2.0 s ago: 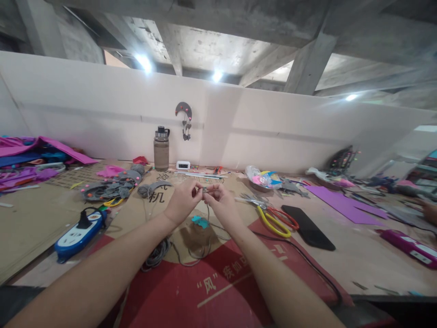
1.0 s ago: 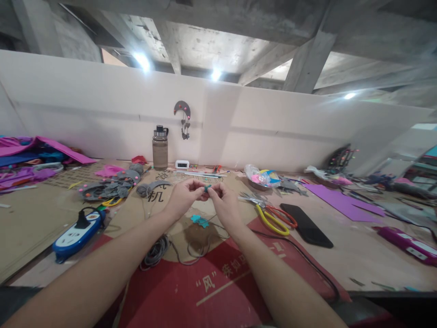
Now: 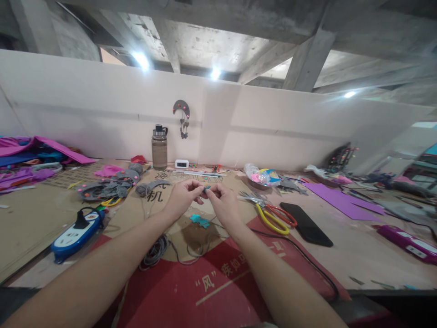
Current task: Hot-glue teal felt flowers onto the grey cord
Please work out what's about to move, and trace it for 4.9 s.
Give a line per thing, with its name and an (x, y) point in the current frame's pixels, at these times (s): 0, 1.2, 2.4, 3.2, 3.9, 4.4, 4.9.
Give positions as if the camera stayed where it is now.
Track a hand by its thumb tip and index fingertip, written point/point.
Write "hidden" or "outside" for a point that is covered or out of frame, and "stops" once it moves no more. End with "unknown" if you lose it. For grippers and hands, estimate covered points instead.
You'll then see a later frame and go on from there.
teal felt flower: (206, 189) (207, 193) (203, 194) (191, 175) (192, 172) (197, 176) (186, 171)
blue hot glue gun: hidden hidden hidden (222, 197) (211, 193) (218, 196) (225, 172)
grey cord: (211, 220) (212, 220) (213, 223) (187, 203) (177, 214) (174, 215) (173, 210)
left hand: (207, 186)/(205, 189) (208, 189)/(207, 192) (205, 188)/(203, 192) (188, 171)/(186, 175) (189, 169)/(189, 172) (193, 173)/(193, 175) (184, 170)/(182, 173)
right hand: (208, 189)/(207, 195) (208, 191)/(209, 193) (206, 191)/(206, 191) (194, 204)/(190, 205) (214, 189)/(213, 194) (220, 203)/(222, 201) (221, 186)/(221, 180)

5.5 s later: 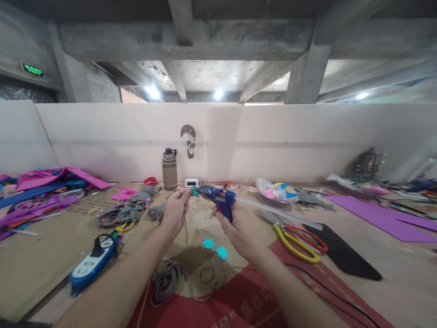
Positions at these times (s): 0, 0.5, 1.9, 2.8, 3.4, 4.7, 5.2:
teal felt flower: (195, 191) (196, 189) (197, 192) (198, 192) (205, 198) (213, 201) (217, 203)
blue hot glue gun: (223, 198) (220, 200) (222, 200) (223, 200) (233, 199) (250, 215) (250, 215)
grey cord: (186, 231) (186, 230) (186, 231) (187, 232) (191, 235) (222, 241) (231, 247)
left hand: (192, 189)/(192, 192) (193, 190)/(194, 191) (193, 190)/(194, 189) (193, 190)/(195, 191) (202, 197)/(202, 198) (209, 202)/(209, 202) (214, 202)/(214, 205)
right hand: (218, 211)/(216, 208) (217, 212)/(215, 207) (218, 212)/(216, 204) (220, 210)/(217, 202) (230, 208)/(230, 210) (215, 207)/(218, 207) (219, 205)/(221, 209)

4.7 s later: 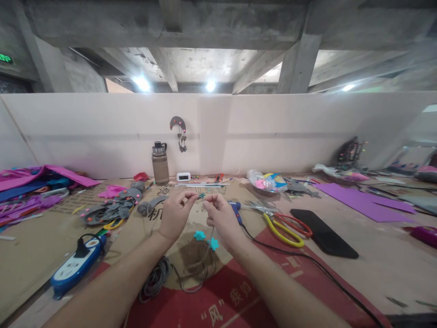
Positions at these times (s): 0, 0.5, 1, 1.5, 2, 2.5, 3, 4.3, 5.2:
teal felt flower: (202, 195) (206, 197) (206, 202) stops
grey cord: (211, 234) (220, 239) (221, 241) stops
left hand: (197, 196)/(198, 196) (202, 196)/(203, 199) (204, 198)/(203, 201) (205, 199)/(204, 203) (206, 201)/(207, 202) (205, 200)/(203, 203) (203, 205)/(204, 205) (207, 202)/(207, 206) (204, 205)/(205, 206)

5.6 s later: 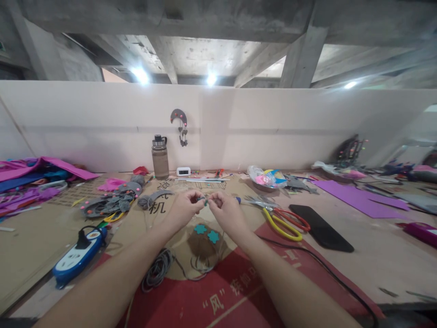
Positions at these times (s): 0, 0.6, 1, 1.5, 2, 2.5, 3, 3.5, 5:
grey cord: (222, 237) (220, 242) (219, 244) (220, 243) (222, 245) (219, 244) (222, 243) (222, 244) (219, 249)

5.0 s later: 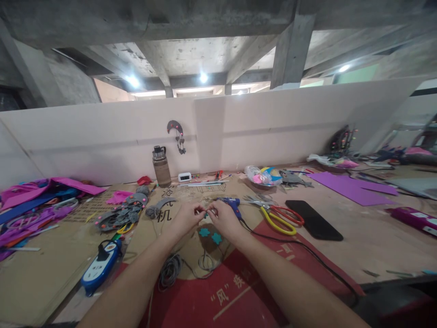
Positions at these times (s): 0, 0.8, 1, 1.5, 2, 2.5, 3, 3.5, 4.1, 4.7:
teal felt flower: (206, 212) (197, 205) (185, 195) (178, 190) (188, 193) stops
blue hot glue gun: (232, 204) (232, 204) (232, 204) (232, 204) (230, 201) (218, 188) (211, 193) (209, 195) stops
grey cord: (223, 250) (185, 234) (180, 230) (184, 224) stops
left hand: (205, 213)/(208, 214) (196, 202)/(196, 204) (184, 193)/(184, 194) (176, 187)/(176, 188) (186, 190)/(186, 191) (185, 190)/(185, 193) stops
right hand: (209, 211)/(208, 212) (205, 212)/(201, 212) (204, 213)/(198, 216) (208, 210)/(209, 223) (230, 210)/(231, 209) (215, 200)/(215, 194) (212, 205)/(210, 197) stops

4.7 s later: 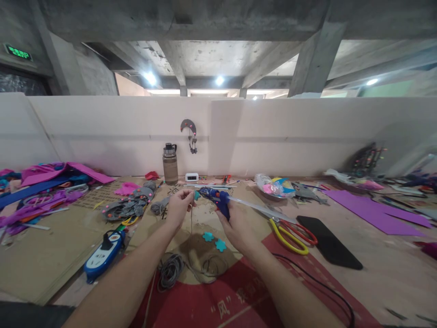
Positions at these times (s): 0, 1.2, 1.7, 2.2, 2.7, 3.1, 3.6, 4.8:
teal felt flower: (197, 195) (204, 204) (208, 204) (211, 206) stops
blue hot glue gun: (218, 199) (243, 209) stops
grey cord: (191, 227) (204, 222) (216, 227) (219, 231) (219, 234) (220, 235) (220, 234) (223, 234)
left hand: (196, 192)/(195, 195) (201, 201)/(204, 201) (208, 203)/(210, 201) (210, 206)/(214, 205) (210, 204)/(210, 206) (211, 204)/(211, 206) stops
right hand: (219, 210)/(217, 201) (208, 205)/(212, 201) (213, 203)/(212, 203) stops

